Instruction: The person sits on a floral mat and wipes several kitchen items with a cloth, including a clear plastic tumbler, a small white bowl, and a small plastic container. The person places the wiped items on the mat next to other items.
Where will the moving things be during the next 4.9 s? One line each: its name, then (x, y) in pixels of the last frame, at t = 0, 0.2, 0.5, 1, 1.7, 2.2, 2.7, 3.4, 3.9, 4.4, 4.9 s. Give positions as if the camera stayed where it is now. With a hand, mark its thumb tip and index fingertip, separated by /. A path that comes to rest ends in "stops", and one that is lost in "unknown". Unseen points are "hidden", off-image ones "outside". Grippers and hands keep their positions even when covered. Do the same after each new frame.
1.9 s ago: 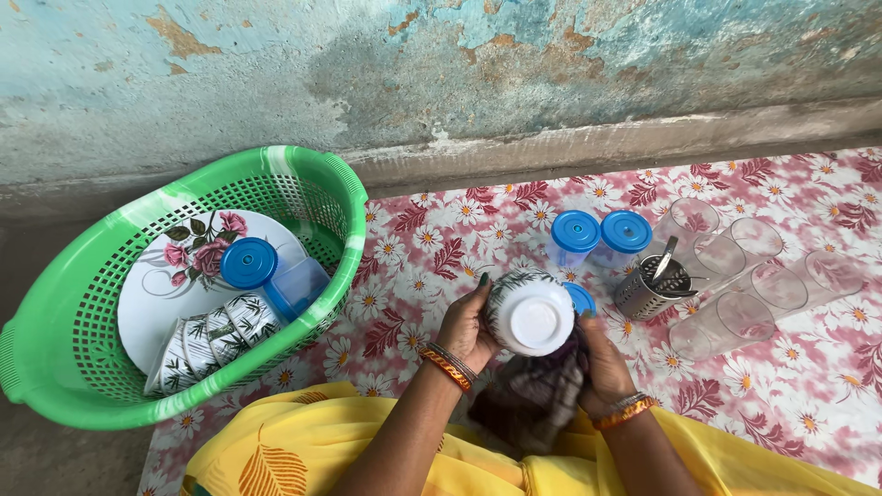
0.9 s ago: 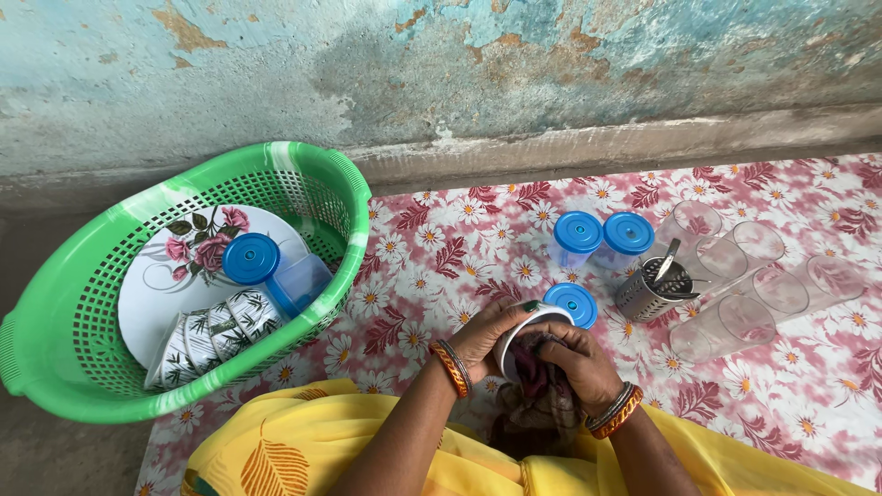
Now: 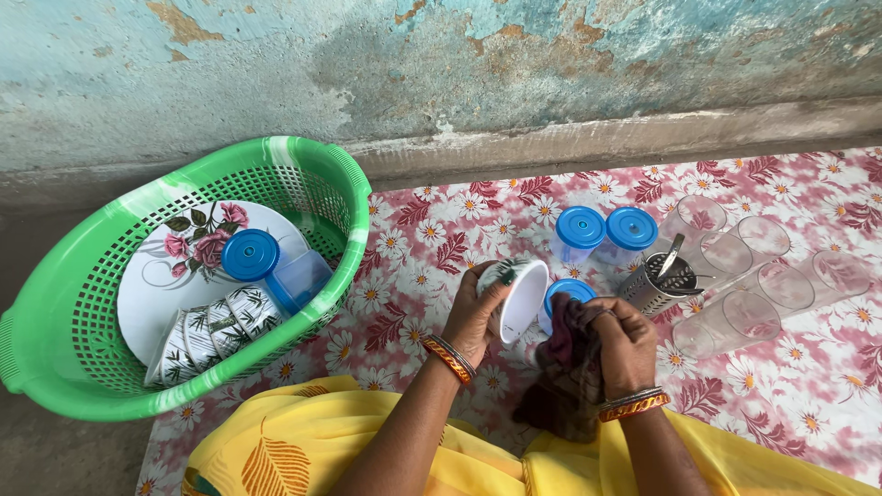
small white bowl with leaf pattern: (514, 296) (531, 310) (524, 301) (518, 300) (518, 304) (512, 310) (516, 306) stops
dark checked cloth: (565, 369) (546, 393) (512, 393) (504, 402) (506, 405) (504, 413) (507, 413) (496, 404) stops
left hand: (507, 282)/(499, 267) (529, 300)/(521, 278) (519, 292)/(512, 273) (523, 300)/(503, 272) (523, 295)/(506, 278) (513, 293)/(495, 286) (521, 296)/(502, 281) (524, 301)/(504, 274) stops
right hand: (590, 311)/(583, 306) (543, 327)/(539, 317) (521, 332)/(514, 311) (499, 347)/(503, 330) (506, 355)/(506, 331) (500, 360)/(497, 336) (502, 359)/(503, 332) (499, 352)/(504, 332) stops

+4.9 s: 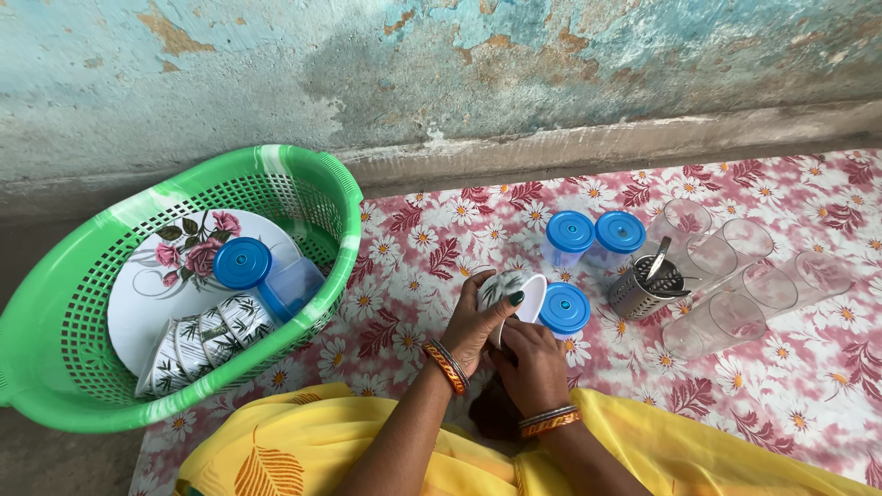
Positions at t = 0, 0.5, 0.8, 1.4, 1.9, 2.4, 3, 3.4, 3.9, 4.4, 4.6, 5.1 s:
dark checked cloth: (493, 406) (491, 408) (495, 405) (506, 400) (505, 395) (506, 395) (502, 416) stops
left hand: (515, 300)/(496, 271) (519, 302)/(498, 272) (513, 300)/(499, 273) (512, 296)/(498, 275) (520, 302)/(513, 288) (523, 306)/(511, 288) (521, 308)/(509, 287) (523, 305)/(509, 286) (519, 306)/(505, 289) (521, 306)/(509, 288) (523, 305)/(510, 285) (514, 300)/(502, 283)
right hand: (493, 352)/(498, 329) (491, 345)/(496, 327) (495, 352)/(497, 328) (519, 350)/(507, 316) (519, 333)/(514, 313) (522, 348)/(519, 325) (506, 362)/(511, 338) (495, 365)/(514, 327) (504, 368)/(512, 334) (503, 363)/(513, 321) (504, 358)/(516, 313) (512, 366)/(515, 321)

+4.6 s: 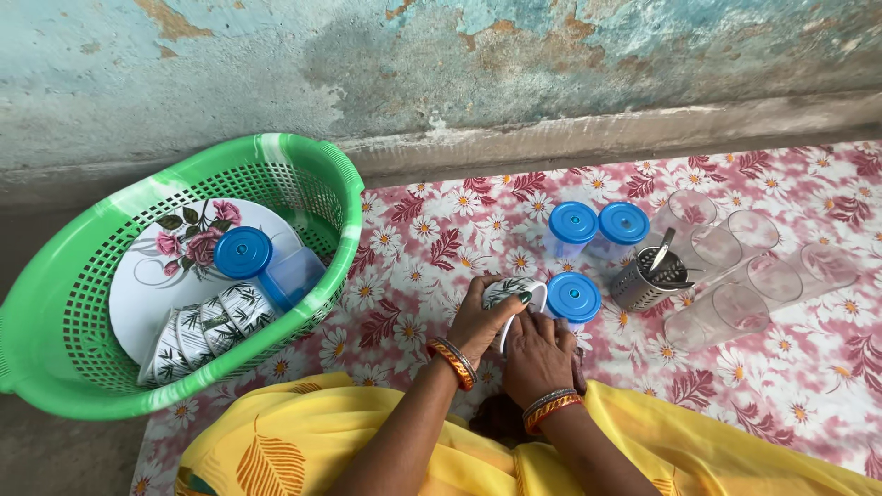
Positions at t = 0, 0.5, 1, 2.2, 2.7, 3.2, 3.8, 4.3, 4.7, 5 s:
small white bowl with leaf pattern: (514, 304) (508, 304) (506, 304) (499, 304) (493, 289) (516, 313) (515, 319) (490, 289) (504, 294) (513, 308)
dark checked cloth: (498, 415) (501, 416) (495, 413) (507, 409) (521, 398) (521, 399) (527, 401) (527, 407) (517, 362) (507, 397)
left hand: (519, 299)/(506, 280) (510, 295)/(498, 278) (507, 289)/(493, 278) (507, 295)/(494, 278) (467, 271)/(473, 259) (497, 288)/(507, 288) (502, 293)/(505, 284) (449, 269)/(482, 263) (475, 278)/(492, 260) (498, 288)/(502, 276)
right hand: (500, 352)/(512, 308) (508, 361)/(510, 316) (499, 362)/(497, 334) (520, 339)/(507, 306) (546, 354)/(524, 333) (512, 322)/(508, 303) (521, 338)/(506, 313) (534, 373)/(516, 367) (541, 312)/(525, 300) (505, 345)/(485, 329)

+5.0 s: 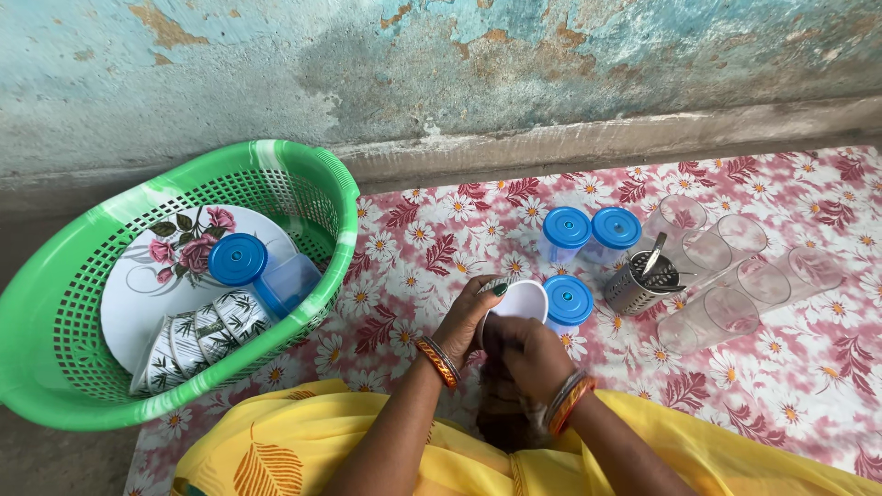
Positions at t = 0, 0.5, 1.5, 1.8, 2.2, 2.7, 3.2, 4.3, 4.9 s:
small white bowl with leaf pattern: (514, 313) (509, 313) (522, 309) (515, 319) (509, 318) (483, 305) (490, 310) (490, 264) (508, 231)
dark checked cloth: (509, 402) (519, 398) (508, 380) (507, 403) (505, 392) (501, 387) (499, 380) stops
left hand: (500, 293)/(503, 281) (511, 302)/(502, 284) (506, 305)/(516, 282) (508, 304)/(508, 286) (512, 306)/(506, 285) (437, 270)/(474, 261) (446, 288)/(479, 293) (463, 280)/(463, 284) (488, 264)/(482, 250)
right hand: (506, 350)/(486, 334) (534, 342)/(513, 318) (524, 325)/(514, 314) (529, 349)/(507, 329) (505, 349)/(496, 340) (517, 358)/(520, 335) (521, 329)/(523, 307) (495, 326)/(507, 302) (491, 300)/(521, 264)

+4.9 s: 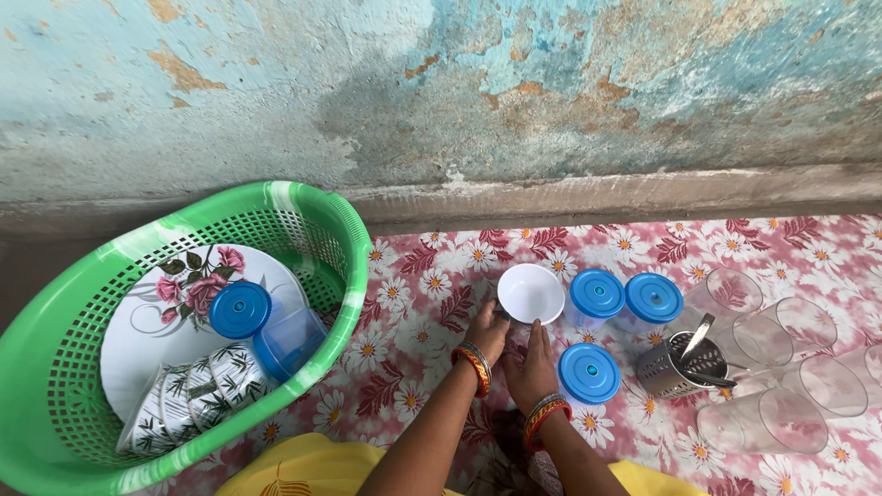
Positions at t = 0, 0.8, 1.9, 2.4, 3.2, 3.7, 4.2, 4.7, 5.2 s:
small translucent plastic container: (294, 340) (294, 340) (294, 340) (294, 340) (314, 316) (306, 271) (488, 386) (481, 396) (451, 373)
round blue container lid: (270, 358) (270, 358) (270, 358) (270, 358) (294, 339) (311, 325) (523, 411) (520, 440) (551, 423)
left hand: (507, 316)/(501, 299) (520, 357)/(525, 338) (552, 386)/(557, 346) (493, 390)/(499, 364) (321, 322)/(320, 285) (343, 285)/(300, 229) (482, 384)/(472, 343) (463, 354)/(484, 368) (472, 382)/(443, 332)
right hand: (508, 358)/(542, 321) (519, 380)/(526, 344) (551, 402)/(550, 366) (499, 395)/(500, 365) (397, 355)/(392, 316) (462, 377)/(459, 344) (532, 385)/(529, 359) (520, 439)/(520, 375) (542, 427)/(558, 359)

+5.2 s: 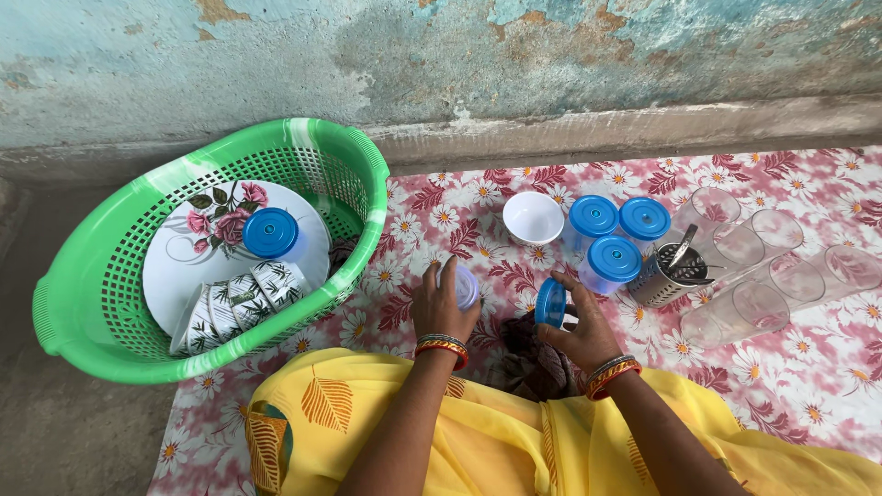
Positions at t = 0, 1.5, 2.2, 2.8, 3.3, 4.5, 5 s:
dark checked cloth: (532, 361) (522, 361) (519, 362) (515, 369) (507, 369) (506, 382) (520, 393)
small translucent plastic container: (459, 287) (468, 277) (498, 312) (514, 312) (514, 313) (513, 325) (528, 280)
round blue container lid: (550, 304) (463, 324) stops
left hand: (477, 302)/(450, 256) (434, 270)/(445, 267) (480, 290)/(490, 288) (501, 301)/(496, 280) (501, 300)/(501, 281) (500, 299)/(507, 292) (502, 257)/(504, 249)
right hand: (540, 334)/(555, 274) (541, 344)/(530, 322) (528, 339)/(531, 315) (511, 359)/(506, 330) (507, 365)/(496, 333) (517, 359)/(500, 336) (513, 321)/(506, 287)

